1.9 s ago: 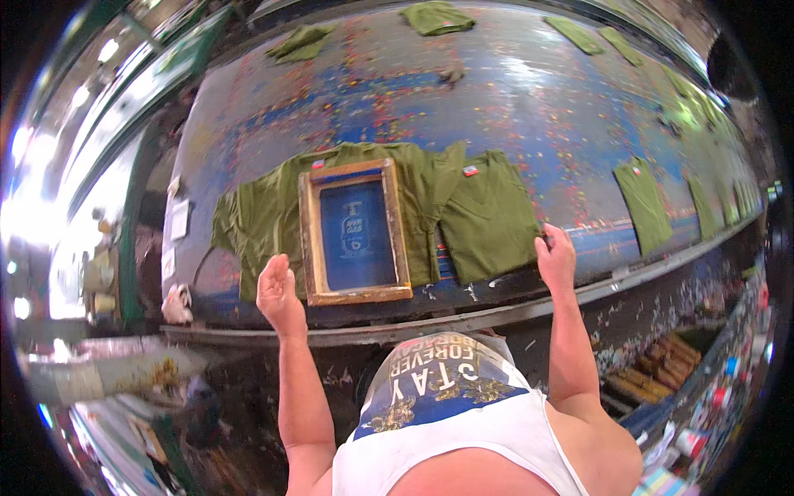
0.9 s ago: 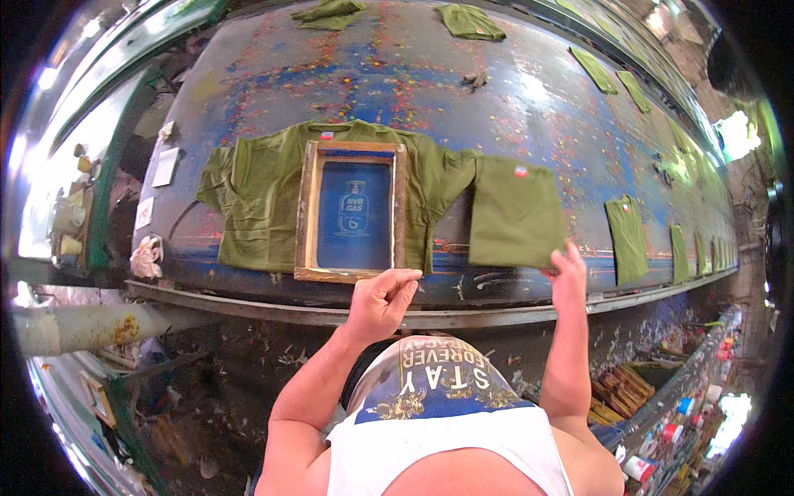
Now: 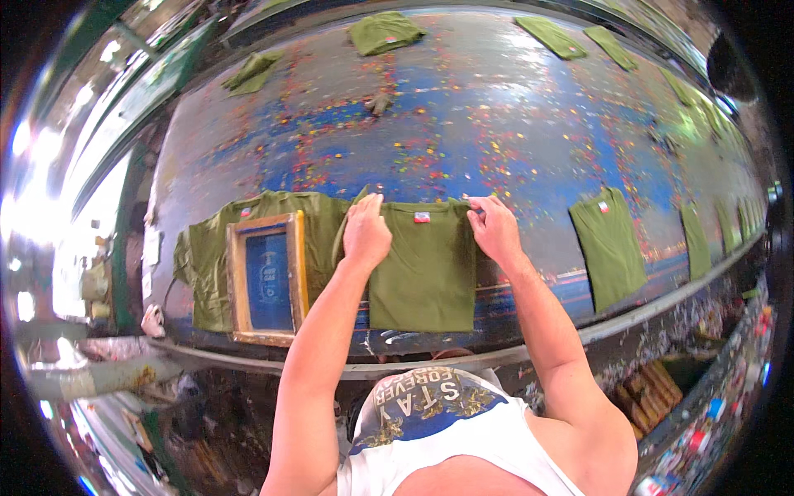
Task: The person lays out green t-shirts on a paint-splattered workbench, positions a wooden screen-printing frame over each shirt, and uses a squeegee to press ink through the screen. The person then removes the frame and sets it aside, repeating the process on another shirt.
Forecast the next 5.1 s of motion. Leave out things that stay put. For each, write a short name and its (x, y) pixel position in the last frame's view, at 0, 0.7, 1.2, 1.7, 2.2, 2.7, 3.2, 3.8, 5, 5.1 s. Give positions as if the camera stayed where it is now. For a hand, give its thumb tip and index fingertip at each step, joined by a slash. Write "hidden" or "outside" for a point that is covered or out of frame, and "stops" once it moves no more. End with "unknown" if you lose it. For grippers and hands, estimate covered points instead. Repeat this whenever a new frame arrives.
green t-shirt: (422, 267) (427, 269) (687, 330) outside (472, 472) (472, 447) (476, 458) (509, 292) (488, 378) (486, 362)
left hand: (380, 220)/(379, 198) (411, 218)/(404, 209) (480, 328)/(481, 314) (551, 413)/(563, 396) (370, 409)/(379, 405) (340, 428)/(341, 428) (314, 418)/(310, 414) (361, 260)/(359, 244) (277, 265)/(270, 253) (283, 242)/(278, 230)
right hand: (473, 215)/(473, 202) (492, 177)/(489, 168) unknown

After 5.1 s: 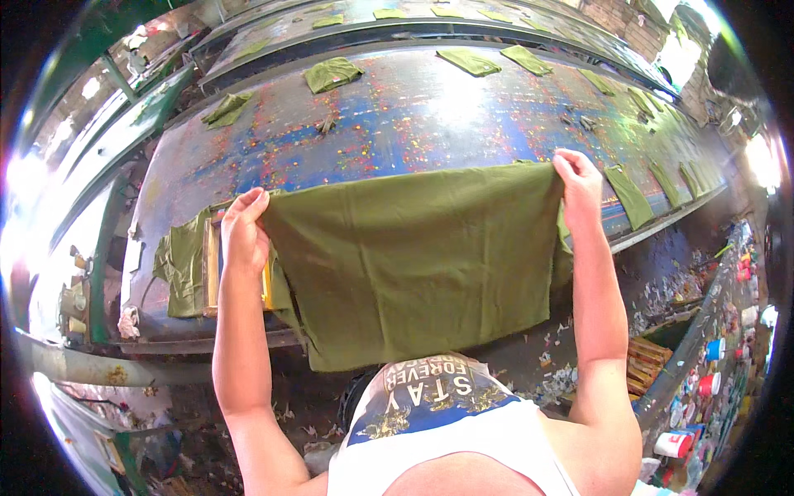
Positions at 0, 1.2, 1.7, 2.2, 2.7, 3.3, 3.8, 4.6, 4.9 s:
green t-shirt: (416, 260) (392, 214) (393, 225) (402, 215) (402, 218) (397, 222) (396, 219) stops
left hand: (262, 190)/(258, 186) (301, 270)/(298, 271) (307, 289)/(300, 278) (443, 243)/(440, 206) (481, 213)/(460, 180) (372, 250)/(347, 219) (484, 244)/(469, 210) (486, 245)/(476, 213) (464, 260)/(457, 236)
right hand: (556, 154)/(556, 148) (494, 233)/(493, 233) (496, 253)/(496, 248) (496, 252)/(496, 250) (495, 255)/(496, 252) (494, 256)/(495, 252) (496, 254)/(496, 251) (497, 253)/(496, 249) (505, 251)/(504, 246)

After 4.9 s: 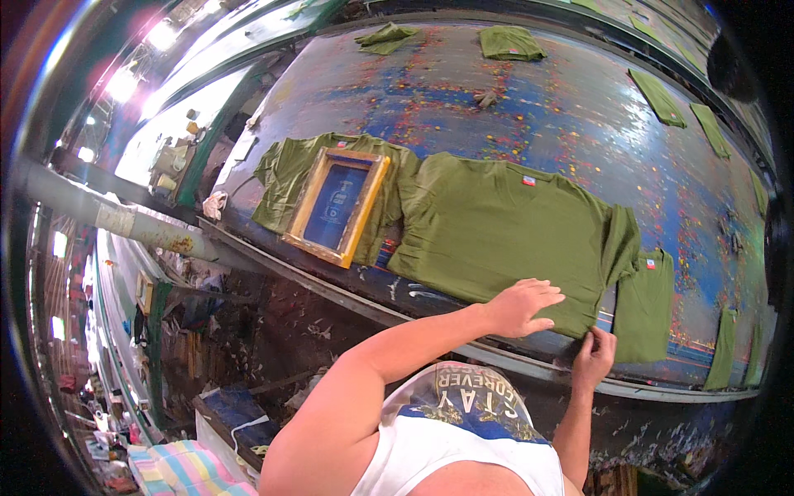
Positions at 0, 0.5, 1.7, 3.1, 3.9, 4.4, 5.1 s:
wooden screen-printing frame: (336, 206) (343, 207) (353, 200) (354, 196) (351, 194) (340, 189) (305, 199)
left hand: (549, 327)/(560, 297) (313, 209)/(306, 190) (324, 218)/(323, 203) (331, 214)/(332, 200) (332, 211)/(330, 194) (319, 215)/(316, 199) (286, 226)/(280, 209)
right hand: (592, 336)/(594, 330) (478, 293)/(476, 289) (381, 256)/(390, 234) (383, 248)/(395, 228) (386, 248)/(398, 229) (383, 247)/(393, 229) (376, 248)/(386, 231)

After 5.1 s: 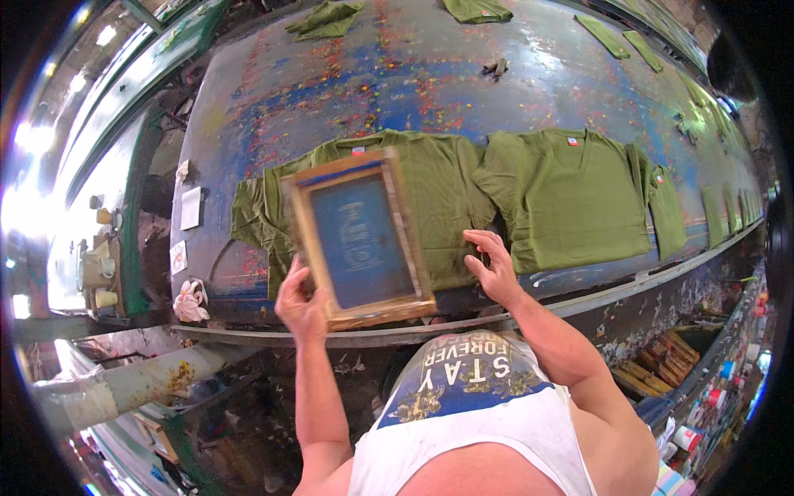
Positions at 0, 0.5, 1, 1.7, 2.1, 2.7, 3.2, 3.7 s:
wooden screen-printing frame: (357, 239) (411, 225) (424, 223) (484, 233) stops
folded green t-shirt: (666, 215) (666, 215) (666, 215) (666, 215) (666, 215) (662, 205) (706, 189) (689, 205)
left hand: (322, 286)/(305, 268) (370, 259)/(362, 238) (359, 259)/(351, 236) (443, 264)/(444, 250) (608, 263)/(608, 240) (647, 199)/(639, 198) (700, 187)/(694, 174) (661, 257)/(653, 244)
right hand: (468, 259)/(467, 237) (478, 276)/(477, 256) (469, 293)/(470, 268) (565, 317)/(567, 305) (639, 352)/(640, 343) (657, 365)/(658, 359) (695, 304)/(696, 296) (708, 266)/(707, 260)

